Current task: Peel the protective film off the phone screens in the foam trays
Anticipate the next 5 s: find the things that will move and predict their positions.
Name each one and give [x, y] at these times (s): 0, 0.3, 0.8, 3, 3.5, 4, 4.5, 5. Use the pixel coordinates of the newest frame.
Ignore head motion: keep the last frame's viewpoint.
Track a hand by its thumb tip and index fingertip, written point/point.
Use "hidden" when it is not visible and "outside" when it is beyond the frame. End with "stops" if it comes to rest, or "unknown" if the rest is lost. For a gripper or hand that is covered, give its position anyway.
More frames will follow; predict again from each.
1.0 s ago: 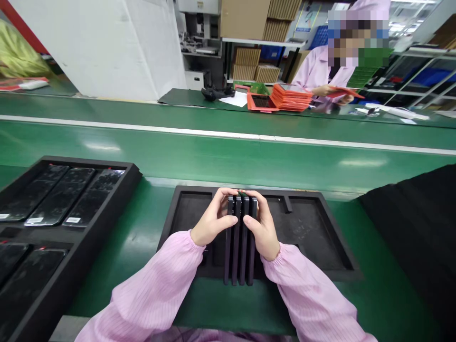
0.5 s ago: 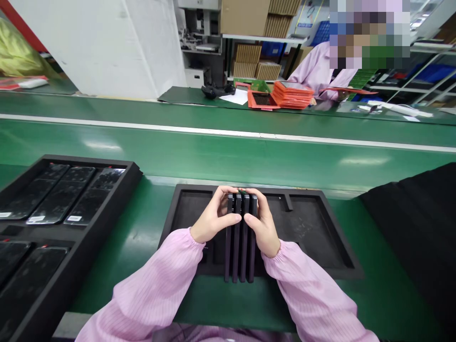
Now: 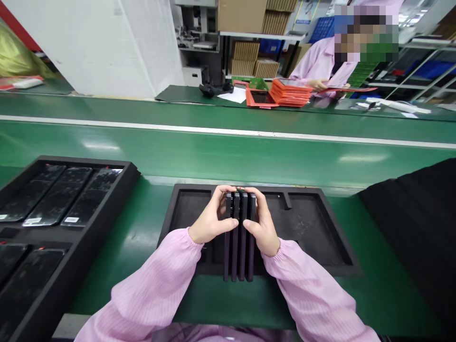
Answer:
stack of dark phones: [239, 235] [240, 235] [239, 236] [243, 237] [241, 255] [242, 259] [237, 289] [233, 299]
left hand: [241, 222]/[235, 193] [235, 226]/[235, 193] [234, 234]/[236, 193] [254, 277]/[209, 195] [253, 326]/[209, 210] [254, 326]/[213, 210] [230, 341]/[246, 327] outside/[213, 289]
right hand: [241, 219]/[244, 190] [246, 222]/[245, 190] [247, 229]/[243, 188] unknown

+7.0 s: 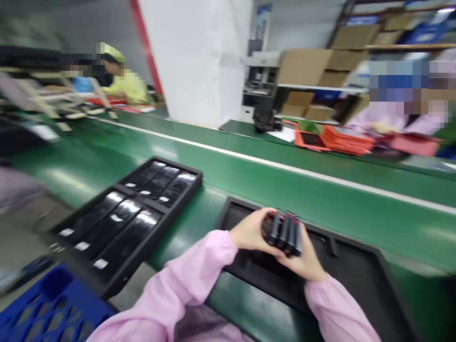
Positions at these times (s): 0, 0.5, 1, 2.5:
stack of dark phones: [284, 233] hidden hidden [315, 266]
glossy black phone: hidden [238, 228] [243, 231] [233, 236]
left hand: [285, 261]/[279, 214] [264, 215]/[242, 193] [253, 218]/[239, 198] [270, 282]/[275, 261]

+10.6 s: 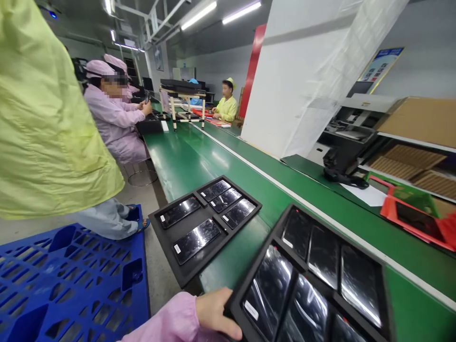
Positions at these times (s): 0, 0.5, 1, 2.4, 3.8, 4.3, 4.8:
black foam tray with six phones: [313, 290] [307, 302] [303, 310] [310, 312] [316, 301] stops
black foam tray with five phones: [207, 219] [209, 217] [210, 207] [216, 204] stops
black phone with white label: [296, 233] [295, 242] [294, 248] [296, 260] stops
left hand: outside/[251, 321] [230, 245]/[232, 229] [230, 232]/[237, 224] [284, 242]/[289, 235] [294, 240]/[297, 229] unknown

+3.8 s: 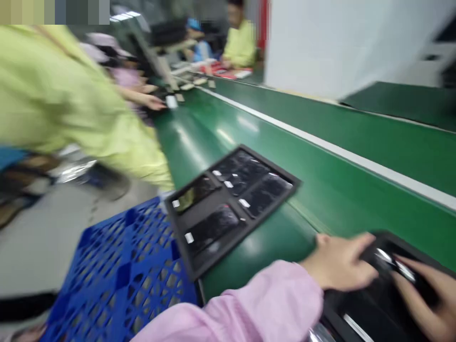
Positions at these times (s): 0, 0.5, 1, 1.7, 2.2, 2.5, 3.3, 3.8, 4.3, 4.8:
black phone with white label: [374, 299] [374, 299] [374, 299] [374, 299] [422, 322] [435, 330] [423, 324] [415, 322] [412, 321] [408, 317]
clear protective film: hidden hidden hidden [384, 305] [405, 318] [415, 324] [420, 327] [414, 326] [415, 335] outside

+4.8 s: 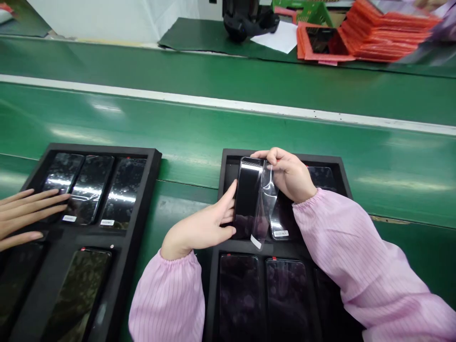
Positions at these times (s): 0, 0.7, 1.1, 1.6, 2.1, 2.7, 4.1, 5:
black phone with white label: [249, 198] [252, 198] [253, 200] [251, 208] [254, 184] [259, 207] [248, 198] [258, 205]
clear protective film: [265, 202] [266, 205] [271, 204] [255, 209] [257, 208] [259, 207] [243, 201] [239, 202]
left hand: [239, 231]/[237, 178] [239, 187]/[248, 187] [242, 178]/[249, 170] [241, 187]/[248, 175] [255, 196]/[257, 156] [251, 195]/[254, 167] [239, 187]/[239, 169] [248, 191]/[248, 168]
right hand: [270, 170]/[275, 165] [272, 169]/[280, 167] [275, 170]/[281, 173] [272, 183]/[271, 186] unknown

